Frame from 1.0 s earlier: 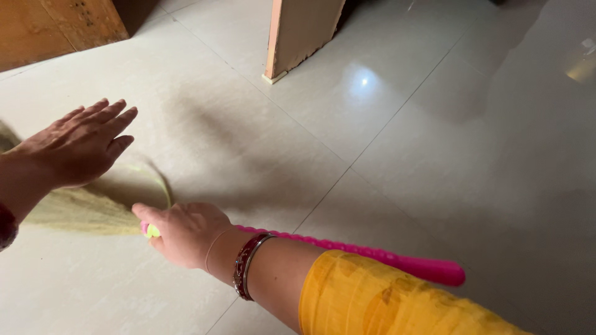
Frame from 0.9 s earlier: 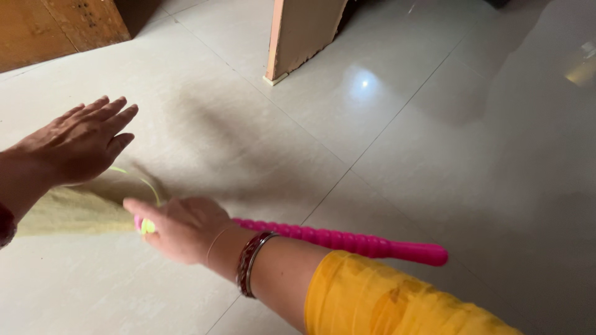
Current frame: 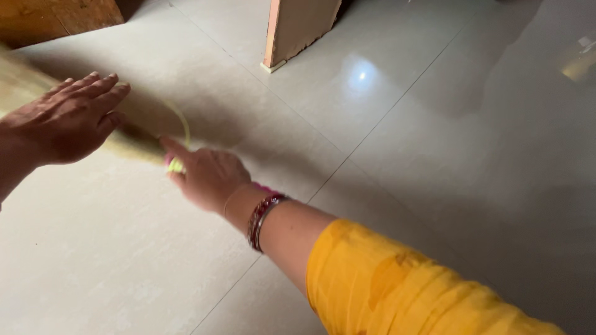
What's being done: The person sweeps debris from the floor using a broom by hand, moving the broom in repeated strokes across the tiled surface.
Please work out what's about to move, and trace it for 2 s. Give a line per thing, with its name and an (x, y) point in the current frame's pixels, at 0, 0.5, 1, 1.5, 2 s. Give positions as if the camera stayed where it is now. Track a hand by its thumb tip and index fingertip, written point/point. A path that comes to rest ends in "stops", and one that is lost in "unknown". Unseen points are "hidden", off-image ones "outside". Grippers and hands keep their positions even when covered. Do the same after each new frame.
grass broom with pink handle: (170, 163) (153, 216) (166, 173) (134, 196) (138, 247)
left hand: (123, 117)/(123, 85) (123, 126)/(123, 94) (91, 124)/(89, 92) (77, 128)/(75, 97) (73, 133)/(72, 101)
right hand: (170, 178)/(161, 144) (160, 227)/(147, 195) (164, 184)/(158, 155) (142, 209)/(126, 177) (141, 257)/(131, 224)

